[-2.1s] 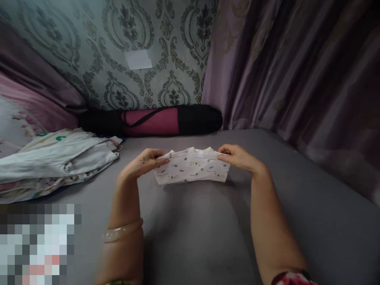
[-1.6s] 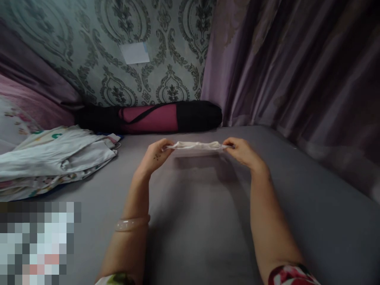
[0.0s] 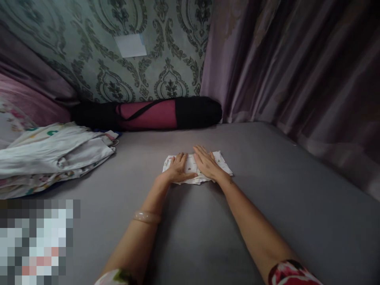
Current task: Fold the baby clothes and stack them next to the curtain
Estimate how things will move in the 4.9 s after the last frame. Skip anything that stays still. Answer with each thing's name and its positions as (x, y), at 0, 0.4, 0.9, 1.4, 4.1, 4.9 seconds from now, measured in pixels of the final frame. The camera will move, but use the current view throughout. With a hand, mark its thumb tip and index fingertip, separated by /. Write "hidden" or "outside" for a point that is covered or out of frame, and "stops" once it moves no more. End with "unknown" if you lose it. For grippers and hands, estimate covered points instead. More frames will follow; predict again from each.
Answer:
left hand: (196, 175)/(187, 154) (182, 160)/(183, 152) (191, 161)/(185, 153) (191, 161)/(182, 153) (159, 146)/(162, 150) (196, 164)/(192, 154)
right hand: (195, 155)/(193, 148) (193, 158)/(193, 147) (195, 162)/(194, 152) (199, 160)/(200, 151) (159, 167)/(163, 156) (202, 165)/(200, 155)

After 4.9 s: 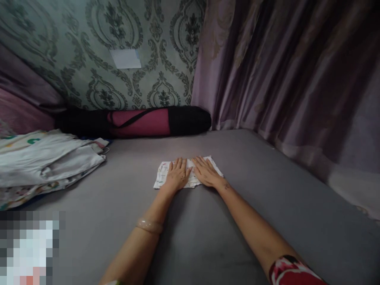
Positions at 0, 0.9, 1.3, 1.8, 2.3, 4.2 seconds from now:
white patterned baby shorts: (189, 172) (193, 171) (192, 172) (190, 175) (213, 169) (288, 180)
left hand: (190, 168)/(185, 159) (176, 165)/(166, 159) (172, 164)/(161, 166) (175, 170)/(165, 175) (199, 151)/(195, 152) (259, 173)/(259, 177)
right hand: (195, 168)/(193, 159) (215, 160)/(214, 159) (216, 167)/(217, 165) (215, 169)/(214, 164) (227, 167)/(225, 166) (277, 171)/(276, 167)

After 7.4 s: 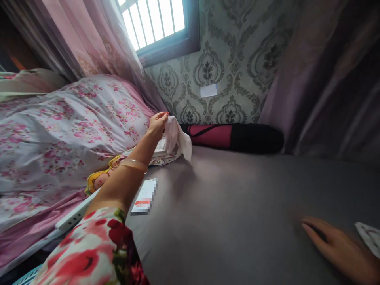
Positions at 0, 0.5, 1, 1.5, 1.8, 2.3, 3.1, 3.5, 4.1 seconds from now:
white long-sleeved baby shirt: (173, 138) (206, 151) (233, 159) (259, 178) (259, 187) (263, 191) (265, 188) (257, 187) (238, 158)
left hand: (169, 114)/(169, 114) (201, 120)/(198, 108) (238, 133)/(230, 113) (239, 153)/(234, 129) (239, 157)/(235, 151) (235, 167)/(237, 162) (230, 159)/(230, 160) (231, 156)/(228, 157) (211, 121)/(208, 123)
right hand: (304, 226)/(300, 224) (265, 198)/(259, 196) (232, 169)/(245, 165) (284, 168)/(280, 156) (275, 177)/(276, 166) (289, 174)/(285, 174) (298, 175)/(300, 174) (290, 172)/(289, 175) (283, 127)/(285, 130)

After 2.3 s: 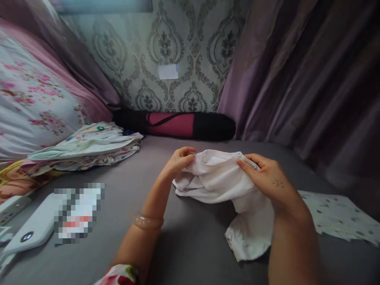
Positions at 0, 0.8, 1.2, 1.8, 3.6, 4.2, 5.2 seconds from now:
white long-sleeved baby shirt: (218, 177) (220, 175) (213, 175) (196, 149) (204, 139) (205, 134) (204, 133)
left hand: (195, 157)/(197, 152) (189, 150)/(190, 150) (190, 147)/(188, 148) (162, 105)/(160, 109) (174, 93)/(173, 97) (177, 88)/(174, 95) (166, 87)/(169, 92)
right hand: (239, 160)/(236, 160) (245, 160)/(246, 158) (239, 158)/(239, 160) (236, 115)/(237, 118) (242, 108)/(242, 112) (250, 99)/(247, 109) (254, 83)/(249, 95)

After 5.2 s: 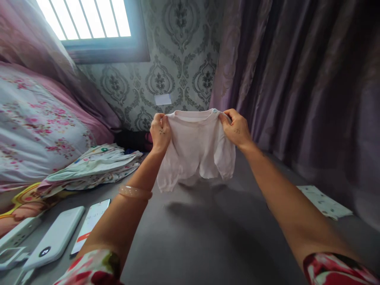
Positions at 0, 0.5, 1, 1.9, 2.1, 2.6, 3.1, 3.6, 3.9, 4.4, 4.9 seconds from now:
white long-sleeved baby shirt: (195, 145) (193, 156) (188, 231) (192, 217) (192, 208) (191, 201) (191, 201) (194, 197) (194, 196) (191, 192) (190, 194)
left hand: (166, 116)/(168, 119) (146, 122)/(144, 116) unknown
right hand: (220, 112)/(221, 118) (233, 123)/(230, 118) (229, 151)/(228, 152) (206, 174)/(208, 176) (205, 169)/(207, 171) (203, 164)/(204, 166) (204, 162)/(203, 163) (230, 192)/(238, 199) (230, 198)/(233, 194) (249, 177)/(244, 176) (232, 173)/(228, 175)

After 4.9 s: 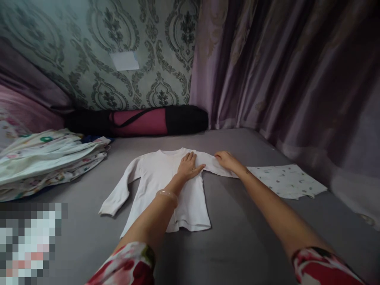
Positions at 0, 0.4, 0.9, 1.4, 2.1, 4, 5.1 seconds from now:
white long-sleeved baby shirt: (169, 187) (170, 186) (170, 186) (172, 187) (172, 187) (171, 189) (176, 184)
left hand: (204, 165)/(196, 155) (206, 166)/(197, 154) (206, 167)/(195, 154) (204, 170)/(195, 154) (193, 168)/(186, 156) (115, 195)/(112, 194) (89, 172)/(91, 174)
right hand: (217, 157)/(214, 159) (199, 151)/(200, 152) (203, 152)/(201, 151) (205, 163)/(206, 157) (220, 167)/(222, 160) (145, 160)/(143, 156) (144, 161)/(146, 155)

